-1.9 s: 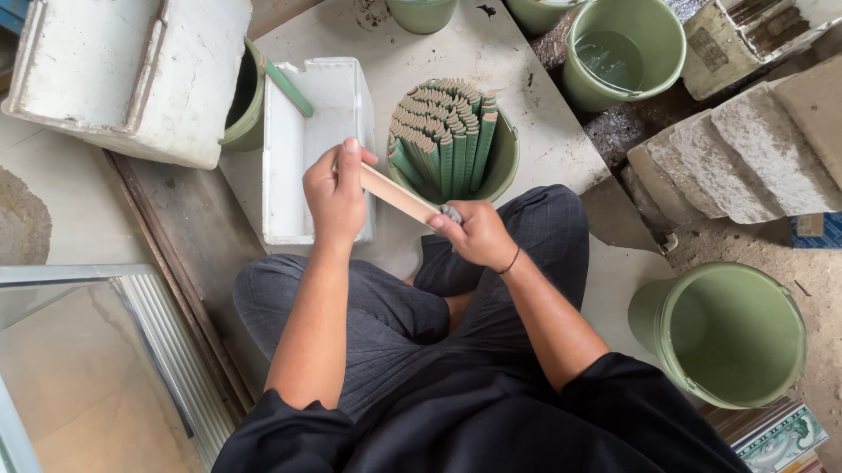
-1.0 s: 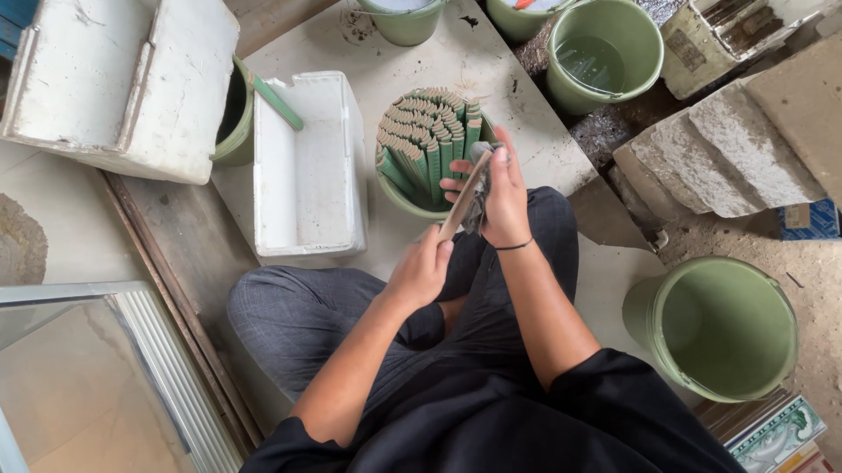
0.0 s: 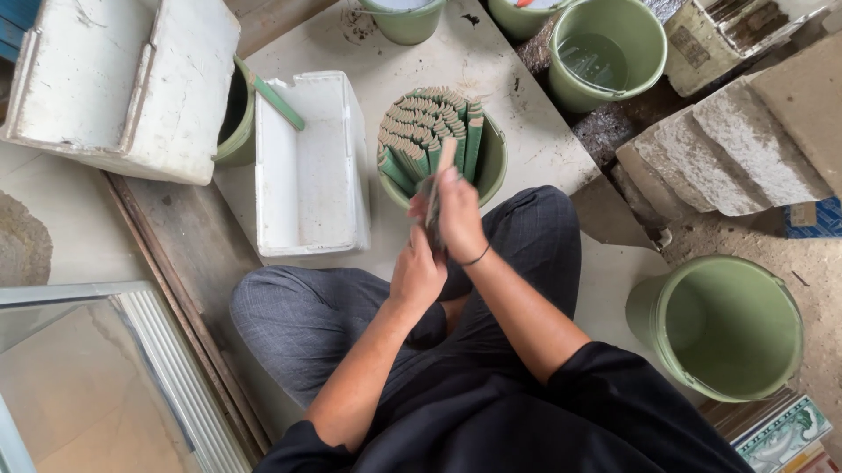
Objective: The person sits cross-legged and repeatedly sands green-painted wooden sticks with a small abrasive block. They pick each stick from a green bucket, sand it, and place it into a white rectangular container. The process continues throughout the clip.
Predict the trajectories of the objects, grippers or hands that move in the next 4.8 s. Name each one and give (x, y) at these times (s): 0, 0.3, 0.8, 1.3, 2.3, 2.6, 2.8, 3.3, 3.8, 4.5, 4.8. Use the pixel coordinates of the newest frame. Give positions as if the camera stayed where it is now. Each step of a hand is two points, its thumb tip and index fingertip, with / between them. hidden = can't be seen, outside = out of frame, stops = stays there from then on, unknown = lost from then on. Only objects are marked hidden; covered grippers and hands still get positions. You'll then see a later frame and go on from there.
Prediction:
small grey abrasive cloth: (430, 210) (451, 204) (431, 249) (457, 210) (429, 241) (424, 243) (423, 245) (425, 242) (435, 218) (433, 223) (430, 224)
green and tan stick: (441, 181) (443, 192) (379, 204) (386, 220) (317, 174) (260, 117) (282, 112) (329, 141) (400, 201) (420, 228) (418, 229)
nested pair of green sticks: (279, 104) (279, 104) (279, 104) (279, 104) (279, 104) (279, 104) (279, 104) (279, 104) (279, 104) (283, 107) (295, 114)
left hand: (439, 248)/(425, 228) (420, 224)/(410, 207) (340, 162)/(362, 158) (365, 194)/(385, 176) (300, 164)/(284, 153) (253, 108)/(248, 100) (319, 120)/(319, 125) (364, 160)/(374, 167) (421, 231)/(421, 237) (275, 93)/(238, 58) (296, 110)/(296, 97)
right hand: (451, 166)/(427, 190) (437, 184)/(436, 218) (414, 249)/(431, 258) (478, 192)/(467, 167) (417, 252)/(413, 225) (413, 250)/(408, 231) (415, 252)/(409, 232) (415, 248)/(410, 231) (434, 204)/(414, 207) (414, 222)/(414, 216) (413, 225)/(411, 223)

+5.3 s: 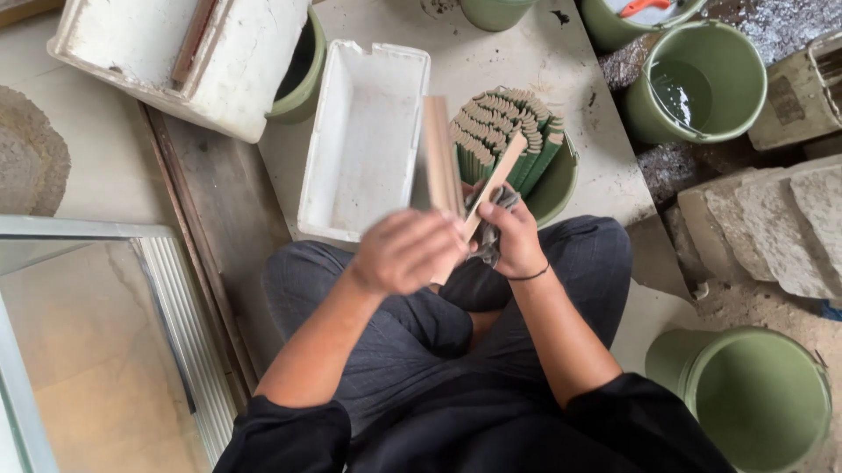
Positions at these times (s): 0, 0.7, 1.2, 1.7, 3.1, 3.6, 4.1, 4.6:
small grey abrasive cloth: (497, 221) (522, 221) (526, 228) (556, 231) (475, 281) (480, 296) (477, 288) (465, 279)
green and tan stick: (488, 197) (503, 229) (517, 208) (542, 239) (459, 239) (443, 236) (462, 226) (350, 76)
nested pair of green sticks: (441, 164) (475, 231) (487, 249) (503, 269) (454, 233) (438, 233) (458, 223) (348, 76)
left hand: (459, 240)/(463, 245) (483, 299)/(495, 311) (491, 315)/(495, 319) (501, 345)/(500, 353) (478, 214)/(453, 179) (438, 199)/(416, 181) (483, 216)/(467, 203) (348, 58)/(330, 50)
right hand: (481, 208)/(474, 194) (499, 233)/(485, 198) (498, 240)/(486, 206) (528, 249)/(523, 222) (477, 261)/(468, 232) (473, 265)/(459, 247) (478, 247)/(469, 241) (455, 278)/(449, 257)

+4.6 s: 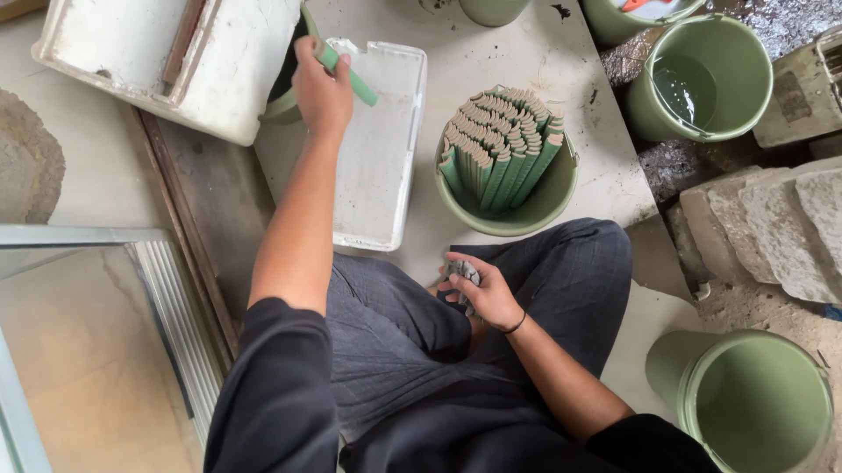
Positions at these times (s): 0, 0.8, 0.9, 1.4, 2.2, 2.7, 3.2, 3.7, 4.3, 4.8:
small grey abrasive cloth: (462, 279) (459, 278) (459, 277) (459, 277) (460, 275) (460, 272) (462, 275) (543, 215) (542, 208) (570, 210)
green and tan stick: hidden hidden hidden hidden hidden hidden (457, 175) (510, 234) (522, 234) (530, 243)
left hand: (342, 54)/(323, 46) (339, 55)/(326, 20) (341, 51)/(333, 20) (339, 64)/(336, 23) (307, 54)/(334, 55) (338, 68)/(346, 37) (455, 183)/(448, 169) (495, 205)/(493, 195) (498, 267)/(504, 249) (497, 275)/(502, 246)
right hand: (451, 277)/(446, 256) (448, 276)/(440, 259) (448, 277)/(441, 259) (448, 277)/(441, 258) (449, 276)/(442, 258) (449, 273)/(442, 255) (449, 273)/(443, 253) (558, 212)/(545, 182) (593, 184)/(528, 192) (624, 198)/(559, 198)

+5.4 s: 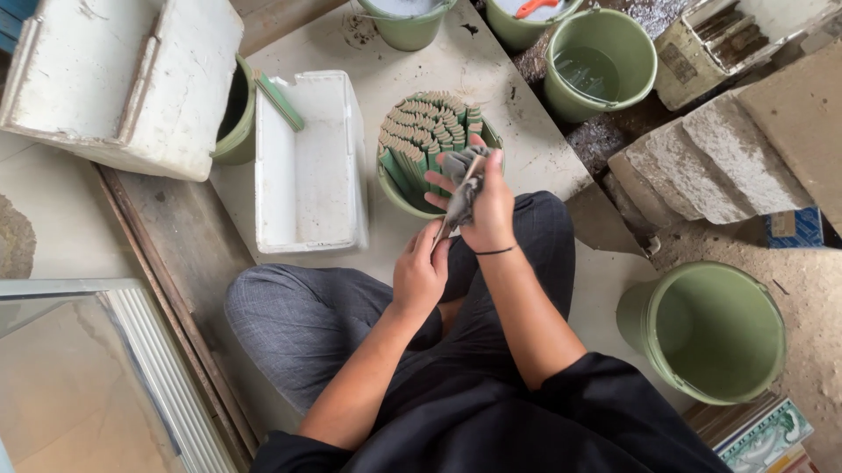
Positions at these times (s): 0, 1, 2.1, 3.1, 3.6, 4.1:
small grey abrasive cloth: (460, 181) (421, 248) (475, 185) (447, 191) (428, 228) (419, 253)
green and tan stick: (457, 201) (415, 187) (426, 216) (456, 189) (425, 184) (386, 201)
left hand: (449, 238)/(443, 216) (439, 176)/(422, 189) (399, 224)/(377, 237) (437, 248)/(428, 238) (409, 189)/(412, 174) (373, 167)/(397, 188)
right hand: (500, 155)/(475, 139) (438, 198)/(423, 228) (479, 168)/(484, 200) (498, 155)/(442, 185) (453, 188)/(426, 225) (404, 235)/(421, 260)

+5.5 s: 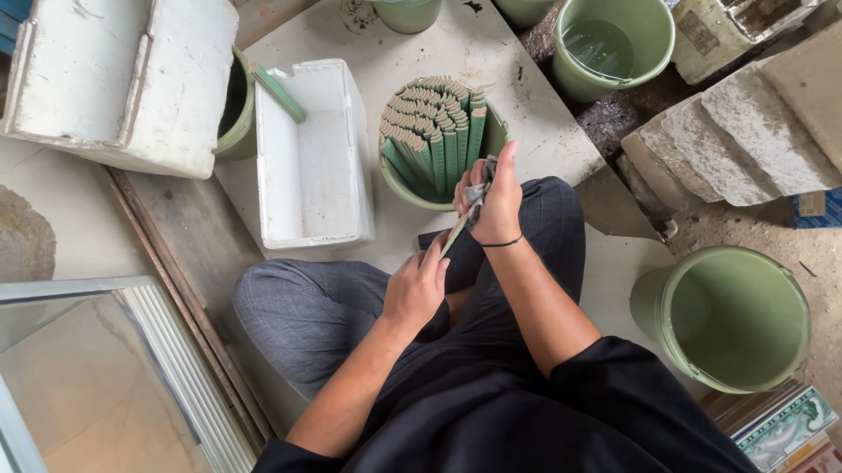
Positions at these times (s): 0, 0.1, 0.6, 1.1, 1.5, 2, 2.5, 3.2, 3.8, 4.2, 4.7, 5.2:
small grey abrasive cloth: (478, 188) (485, 180) (512, 191) (438, 222) (424, 217) (427, 258) (427, 256) (427, 255) (429, 248) (478, 203) (466, 183) (479, 179)
green and tan stick: (459, 226) (458, 226) (440, 209) (416, 214) (379, 202) (276, 87) (284, 95) (289, 97) (281, 96) stops
green and tan stick: hidden hidden hidden hidden hidden hidden hidden hidden (398, 164) (399, 168) (458, 208) (462, 207)
left hand: (446, 260)/(444, 234) (447, 260)/(444, 230) (414, 245)/(412, 218) (429, 241)/(413, 212) (395, 197)/(388, 199) (261, 67)/(255, 57) (249, 85)/(265, 57) (270, 85)/(275, 85) (396, 159)/(382, 161) (403, 170)/(393, 167) (436, 225)/(433, 203) (448, 237)/(451, 214)
right hand: (520, 146)/(473, 183) (528, 143)/(482, 182) (543, 157)/(509, 163) (407, 231)/(408, 203) (397, 226)/(402, 183) (410, 266)/(407, 251) (411, 262)/(408, 253) (412, 261)/(409, 252) (414, 254)/(408, 238) (497, 177)/(481, 181) (506, 145)/(462, 187) (531, 129)/(482, 172)

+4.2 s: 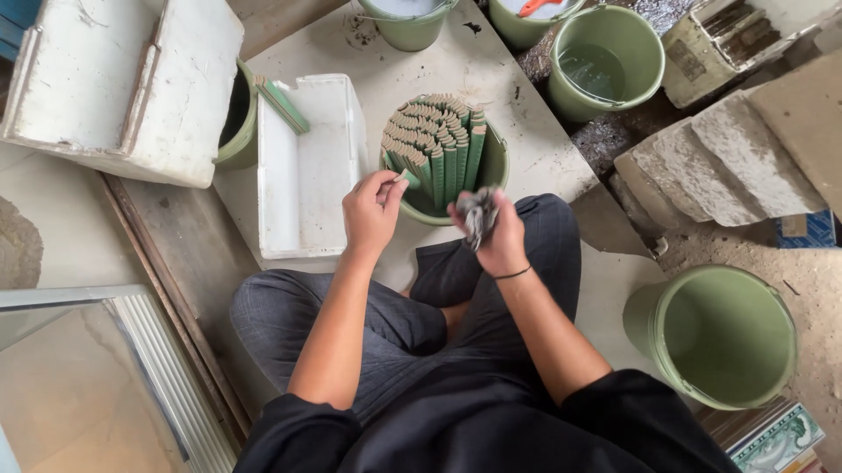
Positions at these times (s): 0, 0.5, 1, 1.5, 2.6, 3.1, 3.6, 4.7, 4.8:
small grey abrasive cloth: (478, 215) (469, 196) (484, 192) (498, 189) (477, 195) (435, 238) hidden (483, 176) (494, 179)
green and tan stick: (403, 180) (461, 220) (465, 219) (478, 238) (457, 226) (451, 190) (410, 197) (450, 221) (460, 227)
left hand: (406, 182)/(396, 178) (439, 236)/(437, 214) (449, 249)/(452, 226) (460, 262)/(464, 294) (444, 265)/(433, 262) (441, 259)/(435, 262) (425, 186)/(430, 195) (436, 259)/(433, 239) (446, 263)/(445, 243)
right hand: (497, 191)/(481, 194) (509, 160)/(465, 199) (535, 146)/(487, 185) (539, 143)/(495, 188) (534, 149)/(476, 177) (486, 183)/(426, 222) (447, 213)/(431, 252) (520, 150)/(485, 142) (531, 145)/(490, 164)

